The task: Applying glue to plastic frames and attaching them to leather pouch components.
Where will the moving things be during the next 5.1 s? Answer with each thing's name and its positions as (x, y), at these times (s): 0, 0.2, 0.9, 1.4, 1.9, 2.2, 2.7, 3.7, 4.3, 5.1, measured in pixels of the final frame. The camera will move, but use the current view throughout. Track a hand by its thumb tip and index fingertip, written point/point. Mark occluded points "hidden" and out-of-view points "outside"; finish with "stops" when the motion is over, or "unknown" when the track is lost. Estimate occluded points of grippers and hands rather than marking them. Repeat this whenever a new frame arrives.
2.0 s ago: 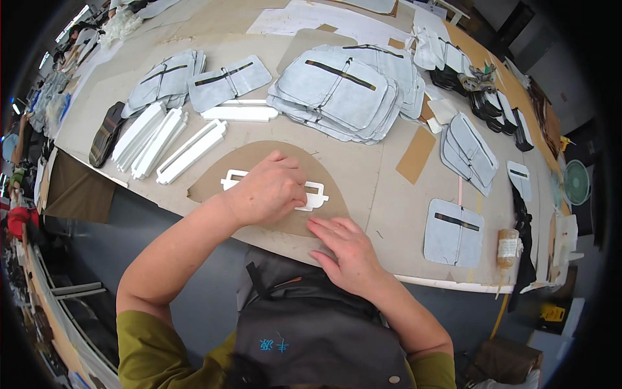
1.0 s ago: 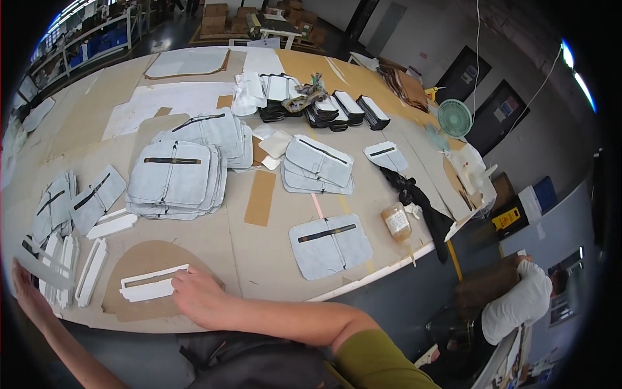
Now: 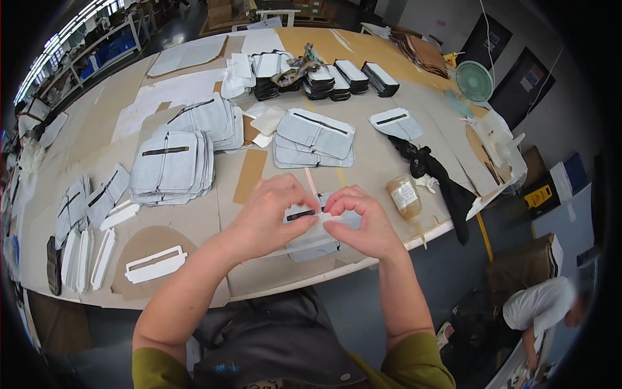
white slotted plastic frame: (316, 231) (318, 217) (322, 211) (318, 214) (318, 215) (322, 214) (324, 215) (330, 207) stops
left hand: (306, 219)/(309, 198) (272, 212)/(268, 195) (279, 218)/(275, 222) (277, 221)/(273, 226) (278, 222)/(274, 227) (283, 221)/(278, 225) (284, 221)/(279, 225) (326, 217)/(331, 211) stops
right hand: (328, 227)/(334, 219) (358, 208)/(361, 206) (352, 199)/(353, 196) (349, 203)/(354, 201) (349, 204)/(354, 202) (353, 202)/(357, 201) (355, 201)/(359, 200) (349, 199)/(354, 194) (358, 202)/(358, 198) (354, 198)/(356, 193)

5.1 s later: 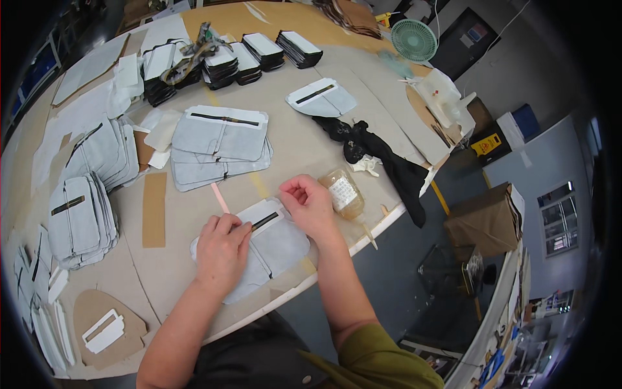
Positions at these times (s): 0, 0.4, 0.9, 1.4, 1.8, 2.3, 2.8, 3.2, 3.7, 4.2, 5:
white slotted plastic frame: (252, 218) (241, 226) (238, 229) (239, 229) (238, 230) (237, 229) (227, 232) (236, 231) stops
left hand: (246, 236)/(248, 228) (235, 251)/(235, 238) (242, 272)/(242, 248) (242, 275)/(242, 249) (227, 290)/(222, 268) (223, 290)/(214, 267) (224, 290)/(216, 266) (225, 290)/(218, 265) (225, 291)/(217, 267) (225, 283)/(217, 258) (230, 276)/(222, 254)
right hand: (278, 201)/(280, 195) (273, 211)/(268, 203) (260, 235)/(258, 227) (259, 234)/(258, 227) (255, 238)/(257, 227) (257, 236)/(260, 226) (232, 242)/(229, 235) (218, 244)/(217, 242) (239, 229)/(236, 224) (238, 229)/(239, 226) (228, 231)/(234, 226)

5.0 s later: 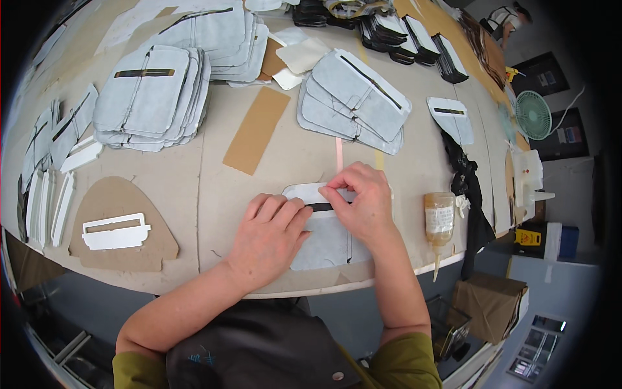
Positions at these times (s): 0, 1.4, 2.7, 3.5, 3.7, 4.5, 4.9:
white slotted plastic frame: (328, 196) (338, 193) (348, 187) (337, 191) stops
left hand: (301, 236)/(308, 212) (321, 214)/(333, 199) (341, 203)/(351, 195) (305, 221)/(324, 191) (302, 225)/(318, 191) (307, 225)/(318, 192) (306, 220)/(317, 192)
right hand: (323, 191)/(332, 190) (353, 184)/(358, 182) (370, 201)/(371, 196) (370, 204)/(369, 192) (371, 206)/(371, 195) (387, 205)/(391, 189) (386, 204)/(390, 188)

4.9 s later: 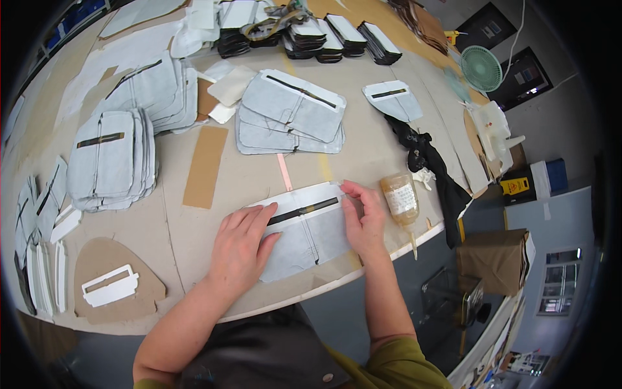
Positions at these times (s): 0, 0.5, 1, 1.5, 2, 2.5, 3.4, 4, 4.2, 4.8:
white slotted plastic frame: (295, 204) (294, 205) (292, 206) (285, 208) (283, 208) (283, 209) (281, 222) (285, 220) (294, 220) (286, 204)
grey leather pouch panel: (301, 231) (301, 231) (301, 231) (301, 231) (301, 231) (301, 231) (298, 246) (298, 245) (303, 246) (297, 230)
left hand: (273, 236)/(274, 208) (267, 228)/(274, 210) (266, 240)/(288, 226) (254, 260)/(257, 239) (256, 261)/(259, 239) (246, 258)/(248, 239) (262, 248)/(257, 215) (252, 251)/(248, 224) (244, 247)/(245, 224) (266, 253)/(263, 224)
right hand: (348, 201)/(347, 185) (315, 213)/(308, 202) (311, 212)/(306, 206) (308, 217)/(308, 208) (310, 217)/(312, 211) (312, 215)/(313, 211) (271, 218)/(273, 216) (320, 204)/(320, 198) (345, 203)/(349, 189) (334, 185)/(335, 172)

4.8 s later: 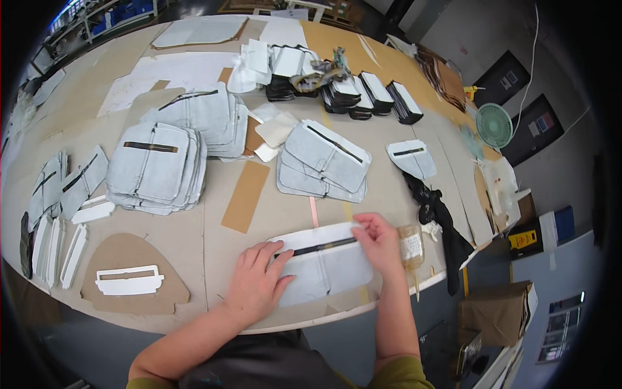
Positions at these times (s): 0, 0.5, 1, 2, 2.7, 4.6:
white slotted plastic frame: (313, 239) (342, 149) stops
grey leather pouch panel: (319, 264) (331, 161) stops
grey leather pouch panel: (148, 160) (145, 160) (247, 228) (323, 263) (333, 279) (203, 216)
left hand: (287, 280)/(289, 254) (182, 184)/(171, 154) (282, 242)/(282, 209) (303, 285)/(307, 250) (303, 278)/(311, 245) (309, 284)/(314, 254)
right hand: (353, 229)/(355, 218) (364, 182)/(369, 161) (324, 236)/(323, 220) (347, 248)/(349, 234) (378, 256)/(384, 248) (363, 251)/(371, 236)

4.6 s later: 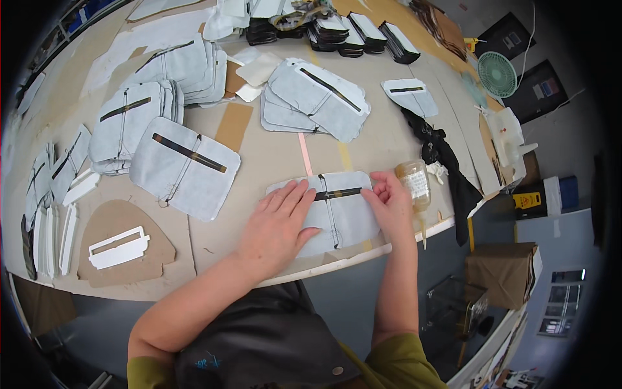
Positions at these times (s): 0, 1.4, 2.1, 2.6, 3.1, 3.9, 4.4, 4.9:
grey leather pouch panel: (327, 214) (322, 220) (307, 223) (301, 214) stops
amber glue squeeze bottle: (415, 185) (415, 185) (415, 185) (415, 185) (430, 163) (67, 185) (64, 196) (67, 194)
left hand: (304, 231)/(308, 197) (301, 255)/(297, 213) (290, 262)/(279, 212) (285, 258)/(280, 217) (259, 268)/(253, 266) (127, 273)/(117, 262) stops
right hand: (363, 194)/(371, 178) (326, 212)/(326, 201) (316, 235)/(316, 192) (428, 189)/(442, 168) (430, 168)/(424, 156) (68, 206)/(75, 173) (68, 216)/(72, 186) (71, 215)/(74, 186)

